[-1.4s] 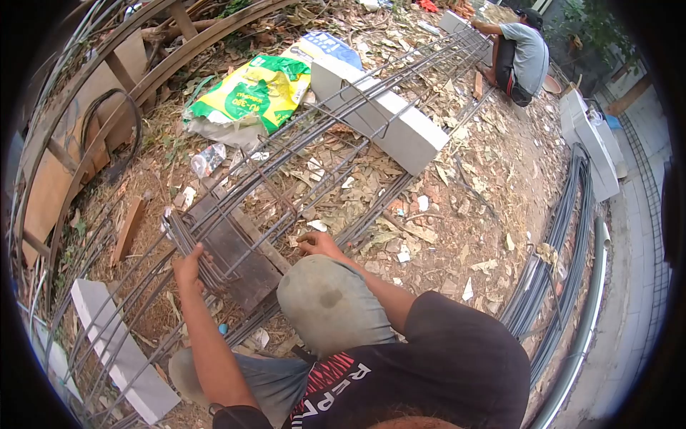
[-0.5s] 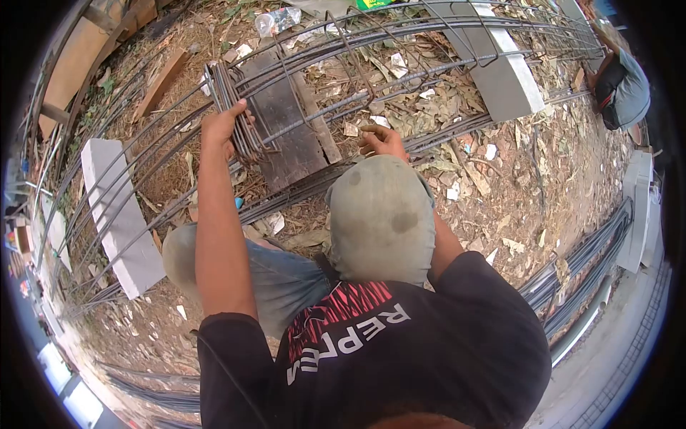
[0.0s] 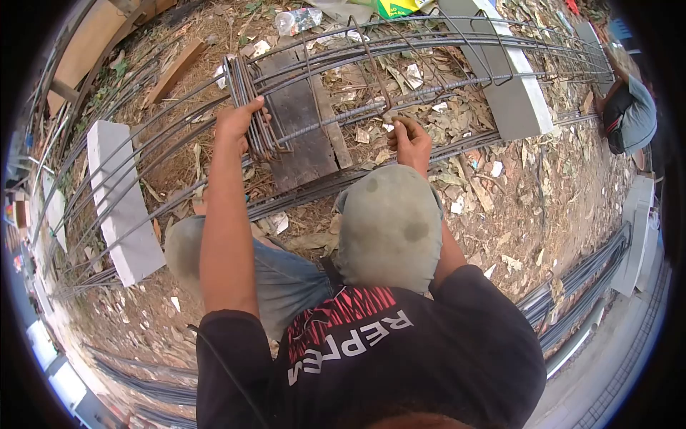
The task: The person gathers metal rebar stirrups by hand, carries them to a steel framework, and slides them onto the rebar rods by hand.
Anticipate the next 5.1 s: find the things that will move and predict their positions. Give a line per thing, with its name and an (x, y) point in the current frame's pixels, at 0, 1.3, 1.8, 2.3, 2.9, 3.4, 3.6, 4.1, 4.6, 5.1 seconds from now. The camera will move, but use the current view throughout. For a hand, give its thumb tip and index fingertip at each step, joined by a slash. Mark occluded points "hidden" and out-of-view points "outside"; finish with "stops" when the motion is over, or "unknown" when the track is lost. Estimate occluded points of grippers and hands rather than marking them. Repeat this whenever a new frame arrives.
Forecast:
bundle of rebar stirrups: (250, 107) (250, 109) (225, 125) (191, 142) (191, 142) (184, 145) stops
rectangular rebar stirrup: (315, 91) (309, 77) (308, 81) (308, 81) (308, 81) hidden hidden hidden hidden hidden
rectangular rebar stirrup: hidden hidden hidden hidden (252, 111) (281, 94) (274, 96) (312, 93) stops
left hand: (262, 98)/(260, 104) (259, 98)/(261, 105) (226, 113)/(231, 117) (196, 138)/(200, 138) (196, 141)/(199, 143) (189, 142)/(195, 143) (189, 141)/(194, 141) (189, 139)/(195, 143) (192, 139)/(198, 140) (188, 140)/(192, 141)
right hand: (398, 124)/(395, 119) (309, 102)/(322, 98) (350, 94)/(357, 93) (212, 128)/(229, 121) (214, 143)/(221, 144) (251, 120)/(258, 124) (243, 116)/(254, 115) (231, 111)/(243, 106) (198, 126)/(200, 113) (196, 118)/(197, 109)

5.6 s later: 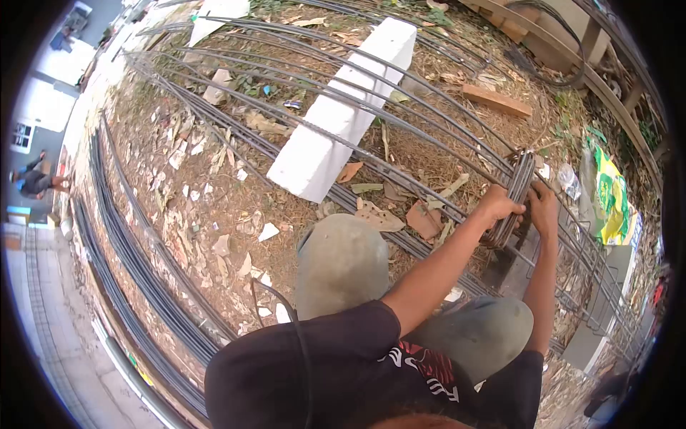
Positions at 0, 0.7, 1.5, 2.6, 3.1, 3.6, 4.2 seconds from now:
bundle of rebar stirrups: (513, 197) (512, 199) (506, 202) (500, 193) (500, 197) (498, 188) (451, 158)
rectangular rebar stirrup: (525, 202) (541, 225) (543, 238) (551, 267) stops
rectangular rebar stirrup: hidden hidden hidden (510, 204) (510, 210) (507, 198) (488, 191)
left hand: (523, 208)/(523, 203) (521, 212)/(516, 211) (515, 206)/(508, 206) (506, 196)/(499, 197) (512, 200)/(501, 199) (508, 187)/(497, 192) (463, 165)/(457, 168)
right hand: (531, 192)/(531, 187) (546, 202)/(548, 201) (538, 244)/(537, 247) (508, 206)/(506, 212) (510, 207)/(505, 213) (501, 205)/(497, 210) (487, 193)/(486, 199)

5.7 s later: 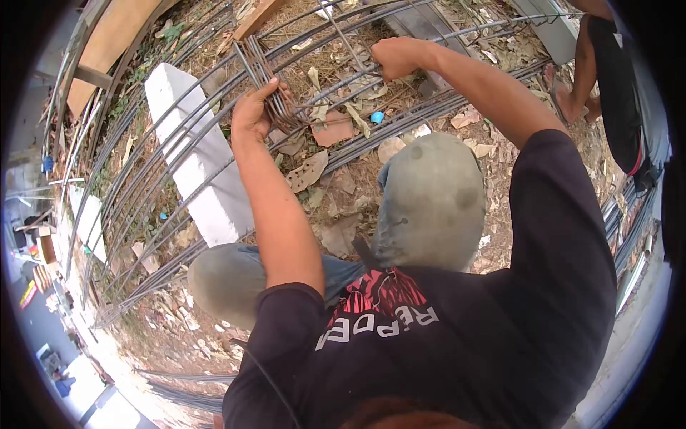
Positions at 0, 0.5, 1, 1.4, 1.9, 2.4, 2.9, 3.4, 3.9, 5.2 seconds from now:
rectangular rebar stirrup: hidden hidden hidden hidden (280, 83) (282, 85) (283, 81) (283, 79) (297, 63) (298, 69)
left hand: (275, 78)/(281, 84) (277, 77)/(280, 82) (277, 78)/(279, 82) (278, 78)/(279, 83) (269, 83)/(272, 88) (270, 82)/(271, 88) (270, 79)/(273, 82) (272, 81)/(273, 83) (273, 82)/(273, 87) (268, 83)/(269, 93)
right hand: (392, 73)/(392, 68) (371, 60)/(368, 49) (361, 57)/(370, 52) (352, 50)/(365, 42) (276, 86)/(287, 91) (282, 89)/(287, 90) (280, 85)/(298, 87) (275, 74)/(295, 73) (290, 56)/(301, 53) (294, 66)/(298, 55)

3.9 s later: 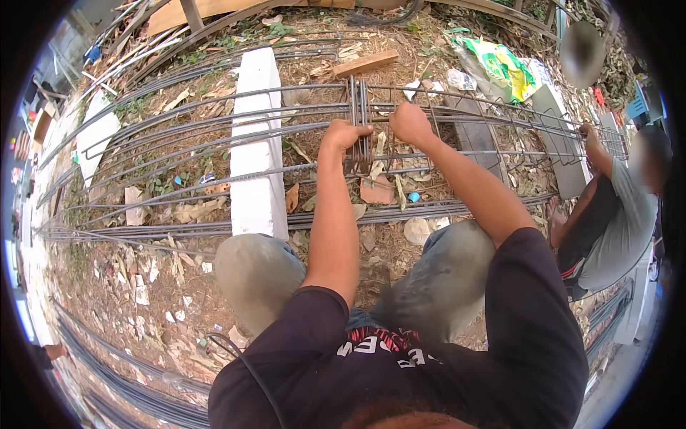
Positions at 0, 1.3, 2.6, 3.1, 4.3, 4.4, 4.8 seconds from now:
left hand: (371, 129)/(365, 132) (366, 127)/(359, 135) (334, 81)/(323, 73) (333, 111)/(334, 101) (342, 104)/(334, 96) (341, 103)/(336, 96) (341, 114)/(343, 108)
right hand: (392, 116)/(397, 119) (397, 126)/(400, 119) (399, 165)/(406, 160) stops

